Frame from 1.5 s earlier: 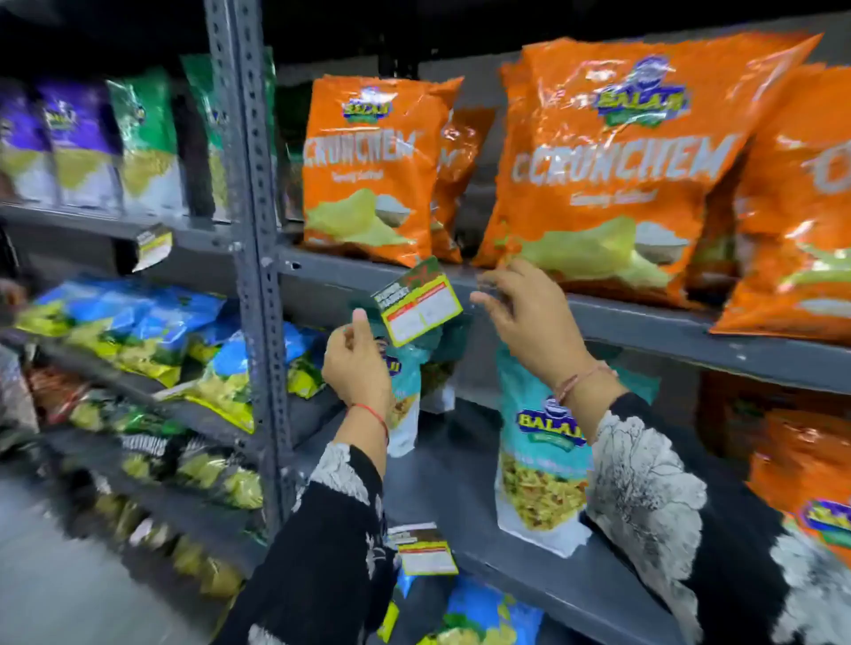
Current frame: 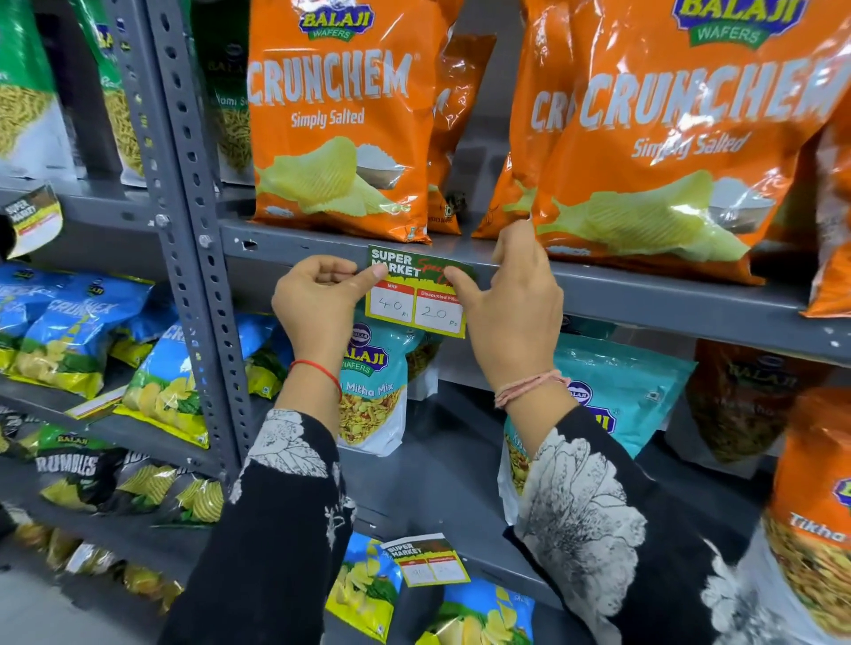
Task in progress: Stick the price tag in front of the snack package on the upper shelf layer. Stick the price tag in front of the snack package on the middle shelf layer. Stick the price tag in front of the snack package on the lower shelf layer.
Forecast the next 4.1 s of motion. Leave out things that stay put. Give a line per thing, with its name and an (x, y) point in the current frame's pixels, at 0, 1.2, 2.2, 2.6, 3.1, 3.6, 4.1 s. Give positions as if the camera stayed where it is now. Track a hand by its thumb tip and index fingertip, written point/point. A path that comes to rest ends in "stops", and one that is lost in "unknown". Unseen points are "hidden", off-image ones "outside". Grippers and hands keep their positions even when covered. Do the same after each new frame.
supermarket price tag: (418, 291) hidden hidden hidden (467, 320) hidden hidden
supermarket price tag: (425, 560) (425, 560) (425, 560) (425, 560) (425, 560) (420, 557) (401, 609)
left hand: (383, 260)/(355, 266) outside outside outside (634, 641)/(631, 631) (376, 567)/(379, 547) (373, 598)/(377, 586)
right hand: (451, 262)/(492, 255) outside outside outside outside (437, 554)/(441, 523) (430, 620)/(424, 612)

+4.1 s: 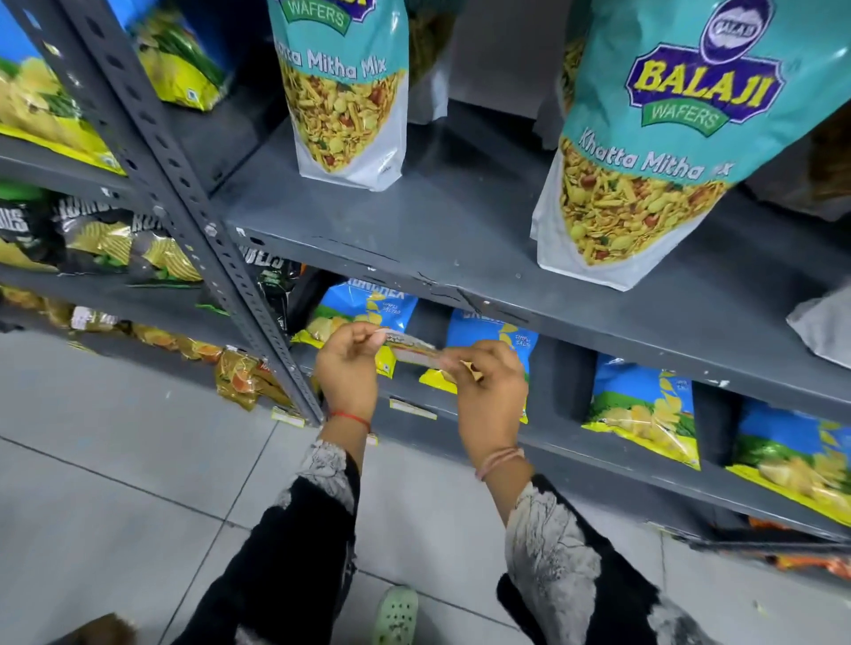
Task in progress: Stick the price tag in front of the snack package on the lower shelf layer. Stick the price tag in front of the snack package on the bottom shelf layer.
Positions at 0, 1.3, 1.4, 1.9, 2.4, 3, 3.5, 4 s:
supermarket price tag: (412, 350) (474, 322) (486, 324) (658, 390) hidden hidden hidden hidden
left hand: (379, 341)/(383, 330) (449, 292)/(421, 315) (523, 327)/(494, 356) outside outside outside outside outside
right hand: (446, 359)/(440, 352) (534, 360)/(558, 355) (601, 407)/(630, 395) outside outside outside outside outside

